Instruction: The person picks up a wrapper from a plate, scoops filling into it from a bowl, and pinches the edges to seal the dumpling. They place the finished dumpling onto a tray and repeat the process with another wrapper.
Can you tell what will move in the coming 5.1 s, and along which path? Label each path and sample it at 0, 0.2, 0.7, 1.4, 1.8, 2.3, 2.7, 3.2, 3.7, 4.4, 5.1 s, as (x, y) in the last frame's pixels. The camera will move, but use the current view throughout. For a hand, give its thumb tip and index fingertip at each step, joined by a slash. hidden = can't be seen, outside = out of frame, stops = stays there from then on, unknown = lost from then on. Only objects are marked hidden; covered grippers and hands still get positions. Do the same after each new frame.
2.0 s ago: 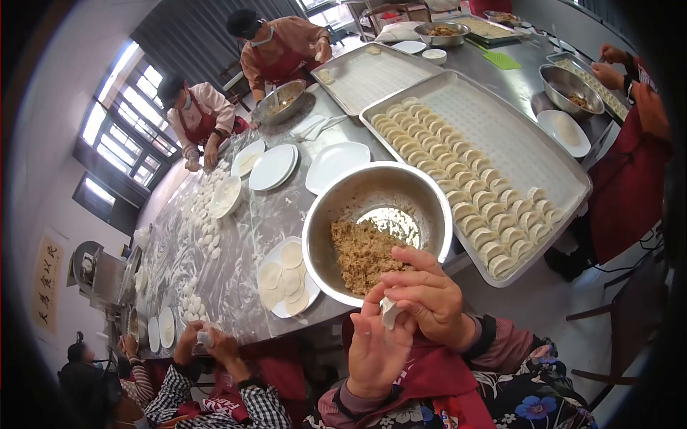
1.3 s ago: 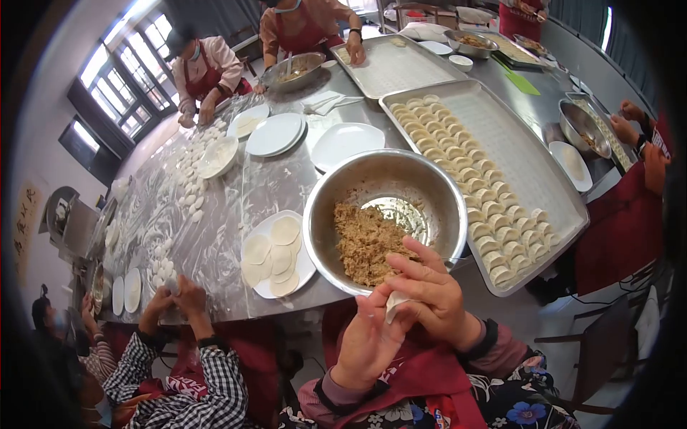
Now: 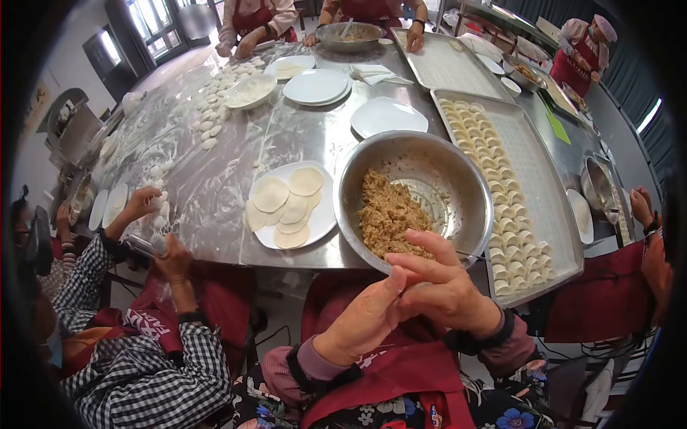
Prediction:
crescent dumpling: hidden hidden (426, 294) (445, 284) (446, 288) (546, 215) (553, 221) (537, 232) stops
left hand: (394, 266)/(434, 273) (402, 268)/(436, 273) (413, 266)/(451, 270) (410, 261)/(452, 255) (411, 256)/(447, 249) (419, 250)/(451, 236) (372, 226)/(402, 217) (381, 221)/(405, 212) (362, 224)/(387, 215) (347, 230)/(368, 220) (336, 232)/(356, 221)
right hand: (408, 306)/(411, 303) (414, 308)/(420, 306) (431, 298)/(431, 289) (455, 285)/(453, 258) (447, 293)/(458, 255) (553, 222)/(550, 206) (558, 218)/(554, 212) (542, 234)/(541, 224) (544, 232)/(542, 228) (546, 230)/(544, 228) (541, 235)/(535, 228)

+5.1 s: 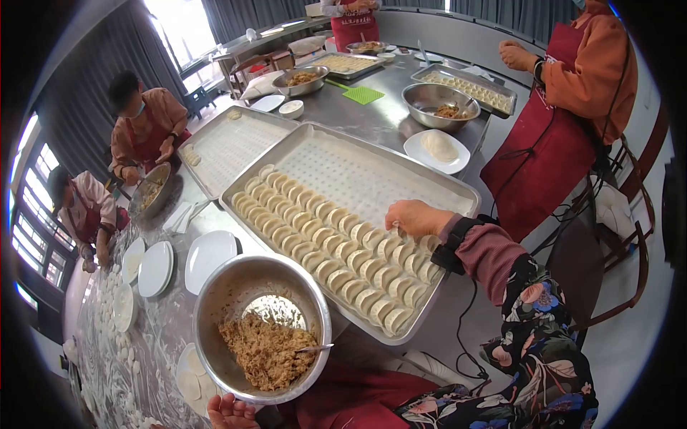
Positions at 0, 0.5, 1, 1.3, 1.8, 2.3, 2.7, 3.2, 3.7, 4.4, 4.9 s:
flat metal filling spatula: (316, 347) (316, 347) (316, 347) (316, 347) (316, 347) (316, 347) (316, 347) (316, 347) (327, 344) (333, 344) (338, 343)
left hand: (208, 414)/(216, 396) (203, 418)/(208, 401) outside/(192, 420) outside/(189, 419) outside/(189, 416) (191, 428)/(191, 414) (186, 412)/(185, 406) (184, 390)/(175, 383) (187, 392)/(181, 388) (188, 392)/(185, 394) (194, 409)/(189, 405)
right hand: (401, 226)/(390, 228) (402, 227)/(390, 226) (408, 220)/(405, 217) (417, 218)/(415, 213) (404, 224)/(393, 223) (403, 223)/(395, 227) (408, 222)/(401, 214) (389, 252)/(378, 245) (352, 347)/(336, 343) (357, 357)/(344, 352) (361, 354)/(349, 350)

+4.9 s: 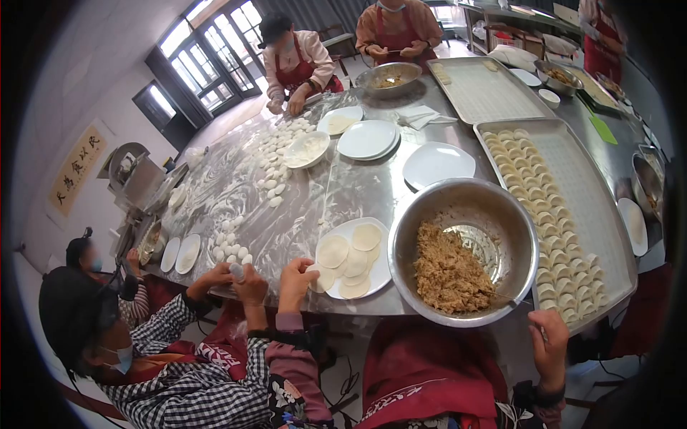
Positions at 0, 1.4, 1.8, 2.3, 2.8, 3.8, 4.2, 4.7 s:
round dumpling wrapper: (321, 278) (361, 288) (367, 297) (396, 299) (439, 301) (416, 310) (418, 311) (412, 309)
flat metal filling spatula: (520, 308) (482, 283) (474, 285) (493, 282) (485, 302) (471, 300) (459, 311) (462, 312)
left hand: (313, 272)/(312, 266) (350, 292)/(354, 275) (352, 301)/(359, 283) (366, 302)/(385, 281) (400, 297)/(438, 282) (373, 303)/(415, 289) (375, 307)/(416, 291) (369, 306)/(411, 289)
right hand: (534, 328)/(536, 317) (491, 289)/(491, 280) (491, 294)/(487, 285) (527, 278)/(514, 275) (518, 303)/(507, 296) (509, 290)/(498, 288) (495, 309)/(484, 302) (504, 314)/(492, 310)

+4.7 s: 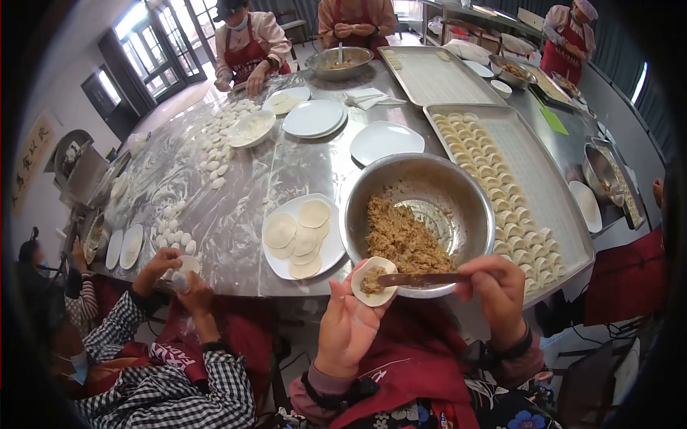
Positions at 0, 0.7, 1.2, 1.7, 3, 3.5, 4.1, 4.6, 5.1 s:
round dumpling wrapper: (375, 281) (385, 281) (380, 274) (377, 272) (417, 302) (413, 306) (404, 305) (414, 307) (408, 308)
flat metal filling spatula: (429, 279) (439, 274) (414, 288) (397, 308) (477, 276) stops
left hand: (329, 279)/(370, 261) (340, 277)/(377, 260) (330, 277)/(370, 254) (324, 274)/(367, 251) (414, 315)/(417, 284) (418, 313)/(418, 288) (405, 316)/(401, 286) (416, 318)/(411, 288) (411, 314)/(410, 291)
right hand: (476, 275)/(463, 272) (483, 265)/(470, 260) (439, 327)/(431, 316) (424, 345)/(409, 333) (430, 311)/(434, 306) (430, 300)/(435, 294) (426, 313)/(431, 298) (431, 309)/(441, 301) (428, 309)/(434, 299)

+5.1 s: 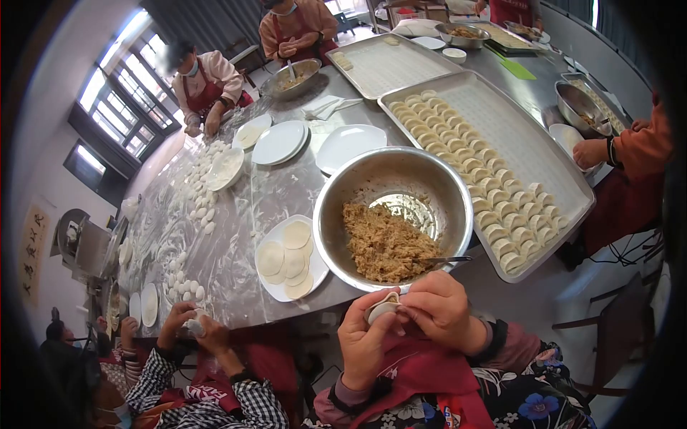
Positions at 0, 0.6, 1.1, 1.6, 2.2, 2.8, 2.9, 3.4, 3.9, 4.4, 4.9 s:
round dumpling wrapper: (384, 308) (384, 305) (382, 309) (380, 307) (379, 303) (381, 307) (376, 304) (360, 296) (354, 296) (367, 304) (368, 307)
flat metal filling spatula: (448, 260) (448, 260) (448, 260) (448, 260) (448, 260) (448, 260) (448, 260) (426, 270) (458, 255) (424, 295) (430, 294)
left hand: (391, 313)/(385, 291) (386, 313)/(379, 287) (391, 316)/(382, 290) (385, 316)/(381, 290) (384, 312)/(366, 274) (384, 313)/(372, 282) (381, 311)/(367, 279) (366, 302)/(353, 274) (361, 298)/(346, 274) (367, 304)/(358, 283) (371, 307)/(362, 290)
right hand: (405, 305)/(406, 295) (404, 307)/(405, 299) (397, 307)/(399, 298) (395, 310)/(397, 302) (395, 307)/(396, 300) (408, 304)/(415, 287) (448, 286)/(459, 270) (429, 268)/(424, 259) (504, 241)/(497, 234) (470, 275)/(460, 271) (459, 284)/(459, 277)

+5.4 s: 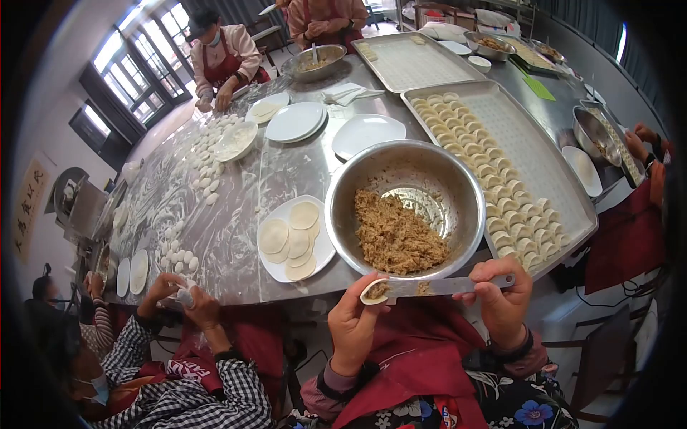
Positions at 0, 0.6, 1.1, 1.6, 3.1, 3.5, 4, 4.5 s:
round dumpling wrapper: (377, 292) (375, 291) (373, 290) (362, 284) (395, 293) stops
flat metal filling spatula: (442, 286) (433, 294) (424, 300) (432, 247) (450, 252) stops
left hand: (381, 297)/(374, 274) (380, 296)/(369, 270) (379, 295)/(367, 267) (363, 288)/(359, 266) (394, 302)/(387, 271) (398, 305)/(399, 280) (391, 302)/(385, 275) (399, 304)/(399, 279)
right hand: (478, 285)/(478, 278) (460, 303)/(464, 294) (453, 312)/(459, 301) (449, 245)/(448, 246) (408, 299)/(411, 291) stops

